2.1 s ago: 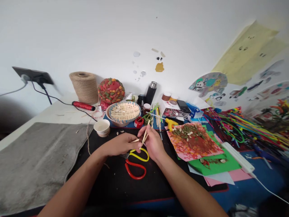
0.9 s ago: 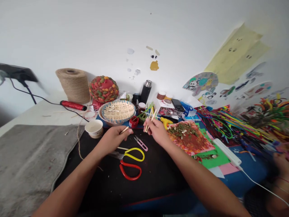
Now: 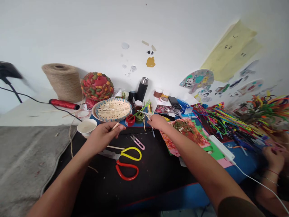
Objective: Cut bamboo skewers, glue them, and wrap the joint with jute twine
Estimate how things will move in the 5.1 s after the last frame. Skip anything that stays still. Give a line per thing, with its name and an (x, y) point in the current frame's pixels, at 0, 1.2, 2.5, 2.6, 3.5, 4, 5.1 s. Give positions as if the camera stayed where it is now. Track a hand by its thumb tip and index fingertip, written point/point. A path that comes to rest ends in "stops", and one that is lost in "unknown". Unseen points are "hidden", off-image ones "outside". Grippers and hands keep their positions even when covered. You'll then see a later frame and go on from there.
short bamboo stick: (116, 148) (116, 148) (136, 128) (137, 129) (131, 130) (135, 127) (138, 131)
short bamboo stick: (115, 127) (114, 142) (120, 126) (120, 129) (116, 123) stops
short bamboo stick: hidden hidden (120, 126) (122, 129) (117, 123) stops
left hand: (125, 126)/(117, 136) (114, 144)/(114, 145) (124, 124)/(127, 126) (125, 125)/(128, 126) (119, 120)/(121, 124) (118, 119)/(120, 122) (116, 118)/(119, 120)
right hand: (148, 121)/(151, 124) (128, 133)/(126, 137) (132, 120)/(130, 128) (131, 121)/(129, 129) (124, 130)/(121, 139) (127, 125)/(124, 135) (127, 125)/(126, 132)

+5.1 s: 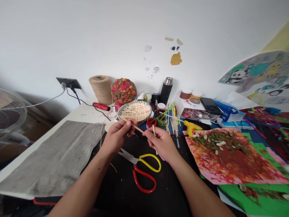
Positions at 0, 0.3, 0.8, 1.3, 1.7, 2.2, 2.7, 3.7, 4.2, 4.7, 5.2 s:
short bamboo stick: (155, 140) (155, 140) (156, 139) (161, 135) (163, 135) (160, 135) (162, 137) stops
short bamboo stick: (132, 125) (133, 125) (132, 125) (131, 126) (141, 135) (144, 136) (144, 140) (141, 140) hidden hidden hidden
short bamboo stick: (134, 125) (134, 125) (134, 125) (143, 125) (152, 127) (156, 129) (156, 135) (157, 133) (157, 130) (157, 130) (152, 129)
left hand: (133, 122)/(137, 124) (133, 122)/(138, 122) (133, 121)/(137, 121) (133, 121)/(135, 123) (146, 130)/(144, 133) (149, 134)/(148, 134) (149, 136)/(149, 143) (151, 144)/(148, 149) (148, 139)/(146, 145) (150, 141)/(148, 142) (143, 132)/(139, 138)
right hand: (145, 130)/(144, 137) (146, 129)/(143, 137) (146, 129)/(144, 137) (154, 122)/(153, 132) (162, 119)/(157, 129) (154, 123)/(152, 131) (158, 121)/(154, 133) (157, 120)/(153, 131) (157, 121)/(154, 130) (158, 120)/(155, 129) (162, 120)/(157, 128)

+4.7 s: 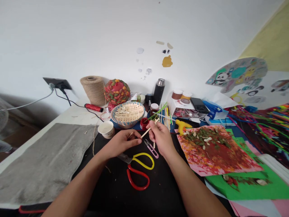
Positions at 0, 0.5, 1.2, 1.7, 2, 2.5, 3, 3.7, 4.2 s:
short bamboo stick: (155, 136) (155, 136) (165, 124) (165, 122) (163, 124) hidden hidden hidden hidden
short bamboo stick: (149, 129) (145, 128) (144, 125) (143, 124) (143, 123) (143, 123) (144, 122) (149, 124) (141, 131)
left hand: (143, 140)/(142, 141) (136, 131)/(133, 137) (133, 131)/(131, 136) (133, 131)/(130, 136) (134, 130)/(130, 136) (134, 130)/(131, 136) (136, 132)/(133, 138) (140, 134)/(140, 139) (124, 124)/(136, 127)
right hand: (150, 120)/(148, 128) (154, 120)/(150, 127) (159, 120)/(165, 130) (159, 116)/(166, 126) (162, 121)/(160, 122) (156, 129)/(154, 130) (137, 121)/(136, 130) (144, 123)/(141, 131) (134, 131)/(133, 139)

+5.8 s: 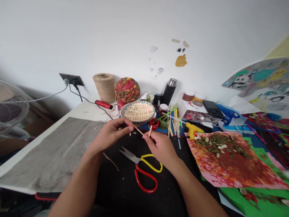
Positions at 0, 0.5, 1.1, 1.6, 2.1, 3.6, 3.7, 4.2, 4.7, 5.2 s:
small white paper cup: (114, 126) (114, 126) (114, 126) (114, 126) (114, 126) (118, 127) (117, 127) (137, 138) (148, 143) (148, 143)
short bamboo stick: (139, 130) (139, 133) (136, 136) (140, 130) (140, 137) hidden hidden hidden hidden (147, 129)
short bamboo stick: (150, 131) (149, 133) (147, 135) (149, 136) (145, 139) (146, 138) (146, 138) (155, 131) (154, 130) (152, 135)
left hand: (135, 128)/(133, 129) (133, 129)/(133, 132) (136, 135)/(135, 137) (144, 133)/(143, 137) (145, 132)/(142, 137) (118, 133)/(118, 135) (117, 133)/(117, 135) (138, 146)/(137, 151) (145, 144)/(148, 147) (149, 125)/(147, 128)
right hand: (144, 135)/(142, 138) (144, 136)/(143, 139) (141, 138)/(140, 142) (142, 136)/(141, 142) (137, 140)/(137, 149) (141, 136)/(140, 143) (142, 135)/(140, 143) (151, 128)/(148, 135) (151, 129)/(151, 136) (151, 129)/(151, 134)

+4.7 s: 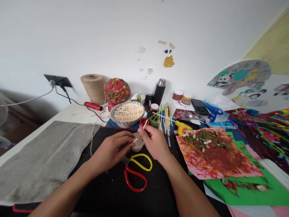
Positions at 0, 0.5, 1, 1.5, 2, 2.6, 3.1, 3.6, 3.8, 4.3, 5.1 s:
small white paper cup: (137, 143) (137, 143) (137, 143) (137, 143) (137, 143) (137, 143) (137, 143) (137, 143) (137, 143) (137, 143) (133, 137)
short bamboo stick: hidden (135, 128) (136, 130) (134, 131) (133, 135) (131, 134) (131, 132) (132, 130) (134, 127) (133, 132) (127, 132)
short bamboo stick: (143, 130) (141, 134) (140, 138) (144, 138) (144, 138) (142, 140) (141, 138) (143, 129) (139, 129) (146, 133) (143, 132)
left hand: (133, 144)/(136, 147) (137, 125)/(135, 128) (136, 132)/(136, 133) (135, 133)/(134, 136) (134, 137)/(133, 139) (132, 136)/(133, 138) (134, 134)/(133, 137) (135, 131)/(135, 134) (138, 126)/(136, 130) (135, 131)/(134, 135) (131, 132)/(129, 136)
right hand: (139, 128)/(140, 136) (140, 129)/(140, 133) (139, 131)/(138, 136) (142, 129)/(142, 134) (143, 128)/(145, 137) (139, 134)/(138, 136) (139, 130)/(138, 135) (145, 120)/(142, 124) (141, 118)/(138, 124) (153, 120)/(146, 126) (145, 123)/(141, 131)

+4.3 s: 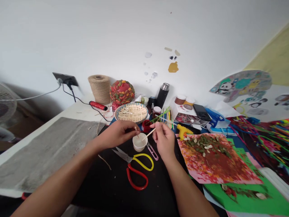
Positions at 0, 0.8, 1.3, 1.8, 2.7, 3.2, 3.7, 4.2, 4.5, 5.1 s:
small white paper cup: (140, 142) (136, 137) stops
pink thread snips: (153, 151) (153, 151) (153, 151) (153, 151) (153, 151) (153, 151) (150, 149) (153, 142) (152, 138) (150, 140)
short bamboo stick: (137, 133) (131, 132) (128, 132) (127, 150) (127, 153) (116, 151) (117, 153) (118, 153) (119, 154) (123, 150)
short bamboo stick: (149, 134) (146, 133) (147, 133) (148, 136) (144, 138) (139, 151) stops
left hand: (139, 132)/(138, 135) (134, 132)/(132, 136) (133, 130)/(134, 132) (127, 154)/(122, 159) (121, 155)/(125, 156) (108, 152)/(114, 154) (112, 155)/(116, 156) (112, 156)/(117, 156) (112, 156)/(117, 156) (117, 153)/(122, 152)
right hand: (157, 122)/(150, 127) (149, 125)/(144, 132) (150, 124)/(145, 130) (156, 121)/(150, 129) (150, 123)/(145, 131) (143, 157)/(135, 157) (153, 155)/(156, 150) (155, 147)/(157, 149) (153, 141)/(154, 142) (148, 156)/(148, 154)

